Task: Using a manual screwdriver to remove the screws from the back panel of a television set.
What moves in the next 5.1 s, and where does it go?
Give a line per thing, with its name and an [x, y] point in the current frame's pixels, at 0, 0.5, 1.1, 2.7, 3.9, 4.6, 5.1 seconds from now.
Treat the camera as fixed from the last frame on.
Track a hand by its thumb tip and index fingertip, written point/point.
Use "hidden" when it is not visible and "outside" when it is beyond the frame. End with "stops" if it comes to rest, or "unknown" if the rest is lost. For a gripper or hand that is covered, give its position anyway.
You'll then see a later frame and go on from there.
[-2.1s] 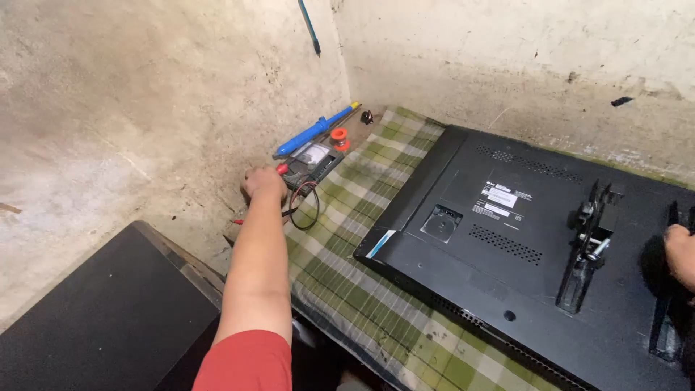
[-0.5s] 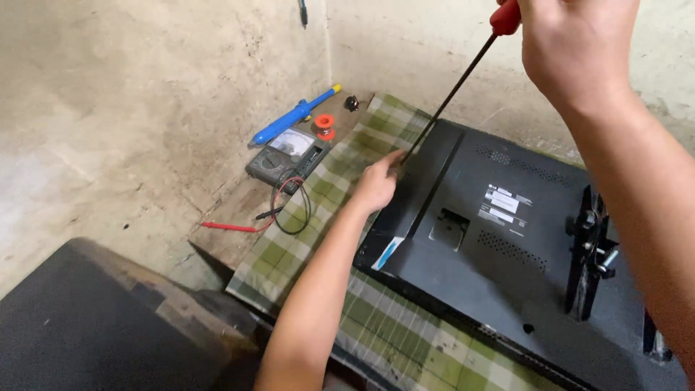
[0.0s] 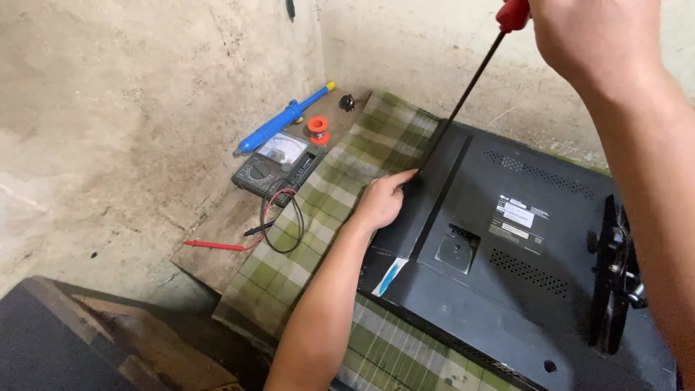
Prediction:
long screwdriver with red and black handle: hidden hidden [507, 52] [486, 44] [447, 43] [500, 36] [485, 38]
left hand: [396, 189]/[416, 171] [393, 191]/[413, 175] [392, 191]/[417, 172] [435, 148]/[441, 137] [415, 162]/[412, 169] [400, 192]/[410, 174] [404, 190]/[411, 176]

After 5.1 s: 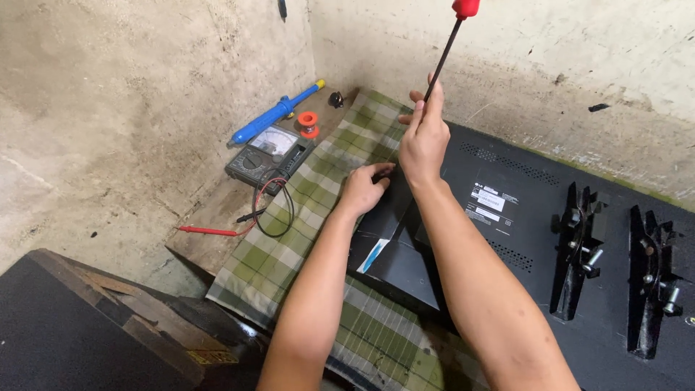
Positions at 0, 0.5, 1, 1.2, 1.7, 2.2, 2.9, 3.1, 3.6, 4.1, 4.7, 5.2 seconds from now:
long screwdriver with red and black handle: [453, 37] [449, 38] [488, 36] [527, 63] [514, 68] [418, 69] [418, 130] [418, 151] [417, 171] [370, 119] [324, 157] [348, 122]
orange solder spool: [307, 125] [307, 125] [307, 125] [307, 125] [307, 125] [309, 143] stops
left hand: [386, 179]/[393, 166] [382, 179]/[394, 166] [382, 166]/[382, 161] [357, 126]/[356, 125] [337, 108]/[335, 104] [325, 219]/[322, 195] [331, 265]/[353, 246] [332, 264]/[353, 246] [331, 264]/[350, 251] [352, 230]/[357, 225] [352, 240]/[352, 233] [360, 226]/[353, 199]
right hand: [421, 102]/[433, 75] [424, 106]/[434, 76] [436, 102]/[445, 75] [446, 104]/[448, 89] [442, 108]/[441, 98] [386, 128]/[387, 125] [368, 203]/[370, 197] [363, 215]/[368, 209] [355, 225]/[359, 220] [341, 201]/[347, 185] [352, 119]/[289, 97] [335, 170]/[324, 140]

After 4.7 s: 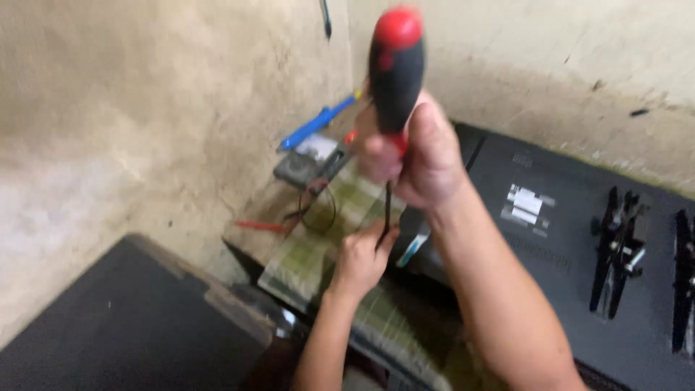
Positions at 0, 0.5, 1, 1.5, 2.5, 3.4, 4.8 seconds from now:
long screwdriver with red and black handle: [393, 147] [399, 124] [397, 128] [424, 126] [447, 137] [611, 138] [605, 83]
left hand: [394, 233]/[394, 227] [402, 220]/[396, 196] [388, 224]/[389, 220] [368, 242]/[371, 230] [371, 255]/[384, 238] [393, 205]/[391, 201] [466, 145]/[451, 140]
right hand: [419, 116]/[366, 100] [386, 165]/[377, 140] [382, 176]/[384, 130] [383, 184]/[396, 143] [406, 196]/[410, 122] [505, 145]/[534, 95] [544, 74]/[533, 83]

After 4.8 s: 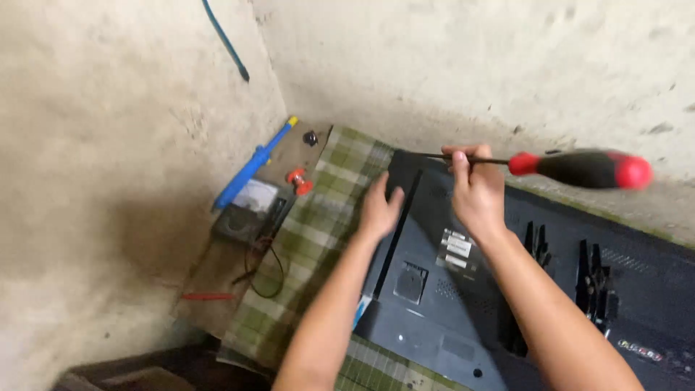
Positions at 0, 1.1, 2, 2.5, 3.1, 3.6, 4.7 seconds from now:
long screwdriver with red and black handle: [513, 163] [476, 120] [446, 58] [449, 31] [442, 67] [434, 67] [470, 54]
left hand: [400, 189]/[387, 176] [393, 221]/[383, 197] outside/[457, 31] [434, 79]/[434, 81] [420, 94]/[420, 118] [422, 106]/[420, 117] [391, 160]/[388, 157]
right hand: [459, 150]/[451, 153] [439, 124]/[441, 127] [452, 114]/[440, 113] outside [421, 79]/[430, 82] [421, 86]/[427, 86] [429, 86]/[427, 69]

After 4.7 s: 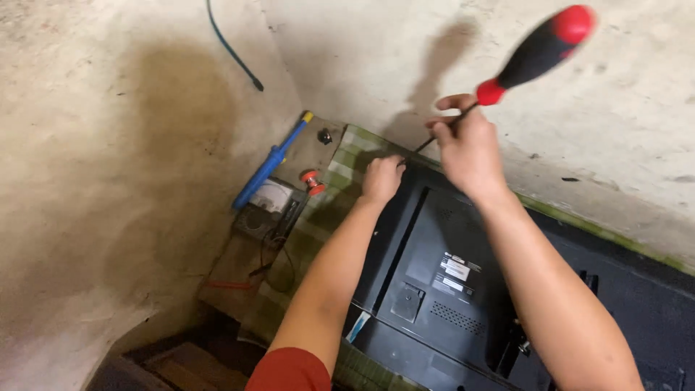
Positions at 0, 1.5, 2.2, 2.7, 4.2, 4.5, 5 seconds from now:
long screwdriver with red and black handle: [484, 98] [591, 154] [542, 160] [554, 154] [561, 169] [595, 172] [657, 208]
left hand: [403, 167]/[401, 162] [522, 193]/[529, 173] [508, 191]/[514, 183] [513, 179]/[511, 185] [470, 195]/[468, 182] [484, 195]/[470, 176] [336, 165]/[334, 171]
right hand: [439, 126]/[439, 108] [555, 165]/[556, 184] [524, 171]/[532, 195] [535, 167]/[542, 188] [538, 181]/[537, 191] [551, 183]/[550, 177] [569, 182]/[571, 202]

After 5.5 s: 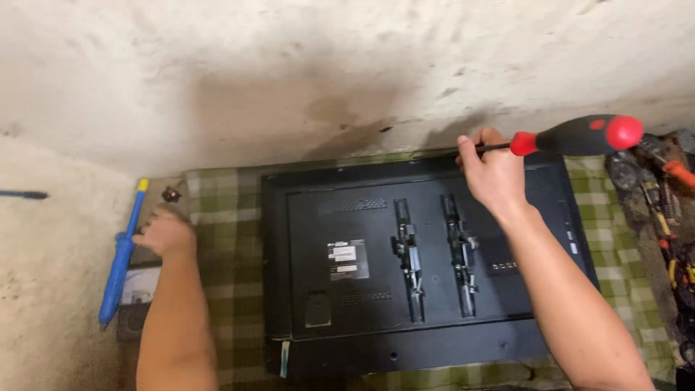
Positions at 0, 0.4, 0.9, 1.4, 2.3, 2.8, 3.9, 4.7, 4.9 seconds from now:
long screwdriver with red and black handle: [520, 144] [503, 145] [456, 115] [455, 115] [469, 111] [450, 144] [622, 160] [573, 97] [580, 81]
left hand: [178, 229]/[157, 212] [316, 162]/[311, 163] [434, 154]/[436, 148] [437, 140]/[433, 134] [393, 168]/[376, 156] [219, 208]/[219, 210] [428, 153]/[419, 145] [547, 133]/[535, 126] [534, 129]/[529, 128]
right hand: [461, 141]/[464, 156] [459, 145]/[460, 151] [434, 136]/[441, 144] [437, 126]/[442, 141] [432, 131]/[431, 136] [395, 156]/[398, 169] [567, 158]/[556, 162] [553, 107]/[550, 118] [563, 99]/[558, 102]

